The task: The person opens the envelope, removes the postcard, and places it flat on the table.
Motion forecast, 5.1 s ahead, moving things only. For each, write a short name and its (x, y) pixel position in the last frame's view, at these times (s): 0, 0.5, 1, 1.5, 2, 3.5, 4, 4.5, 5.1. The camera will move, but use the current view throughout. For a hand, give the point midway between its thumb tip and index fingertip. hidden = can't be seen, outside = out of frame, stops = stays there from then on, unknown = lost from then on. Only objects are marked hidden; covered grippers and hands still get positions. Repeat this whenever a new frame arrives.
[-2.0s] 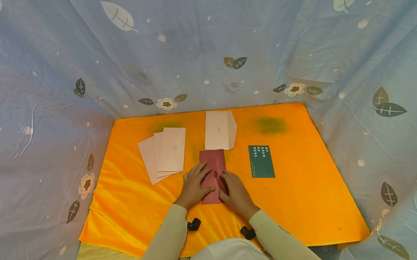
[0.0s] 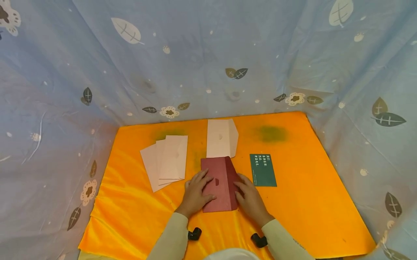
left hand: (215, 188) (220, 187) (223, 186) (223, 185) (222, 184) (229, 187) (224, 185) stops

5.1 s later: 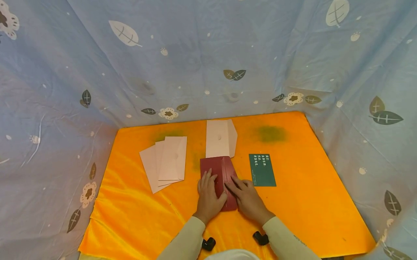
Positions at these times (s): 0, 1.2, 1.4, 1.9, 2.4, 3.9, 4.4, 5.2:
right hand: (231, 190) (226, 187) (224, 187) (225, 188) (226, 188) (227, 183) (225, 183) (232, 181)

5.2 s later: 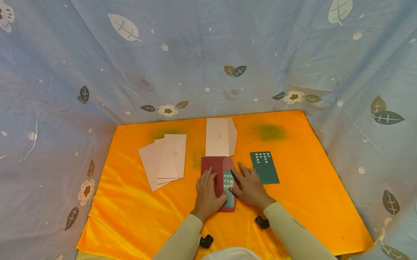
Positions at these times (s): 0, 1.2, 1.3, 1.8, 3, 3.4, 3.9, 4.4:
right hand: (232, 179) (234, 180) (234, 180) (228, 188) (241, 179) stops

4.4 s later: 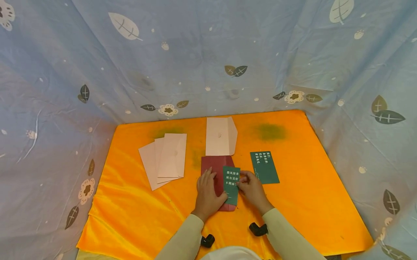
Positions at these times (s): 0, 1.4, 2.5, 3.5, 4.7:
green postcard with white text: (231, 186) (231, 185) (235, 180) (241, 175) (256, 170)
right hand: (239, 178) (242, 176) (248, 172) (256, 169) (269, 162)

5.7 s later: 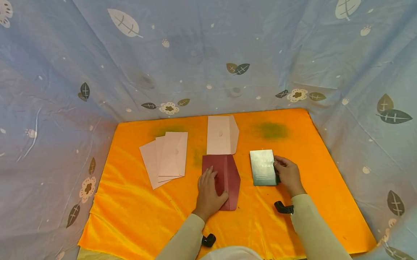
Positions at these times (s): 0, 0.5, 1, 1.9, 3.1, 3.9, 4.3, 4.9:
left hand: (223, 183) (223, 183) (223, 183) (223, 183) (216, 182) (180, 168) stops
right hand: (276, 159) (279, 160) (271, 163) (242, 180) stops

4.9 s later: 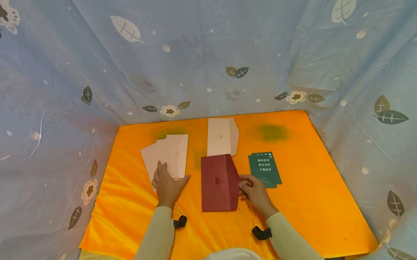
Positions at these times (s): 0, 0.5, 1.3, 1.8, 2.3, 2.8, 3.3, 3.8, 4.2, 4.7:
dark red envelope: (219, 183) (220, 173) (225, 157) (224, 150) (222, 144) (223, 140) stops
right hand: (240, 181) (241, 172) (245, 155) (243, 147) (241, 142) (241, 137) (243, 138) (248, 146) (252, 154) (256, 162)

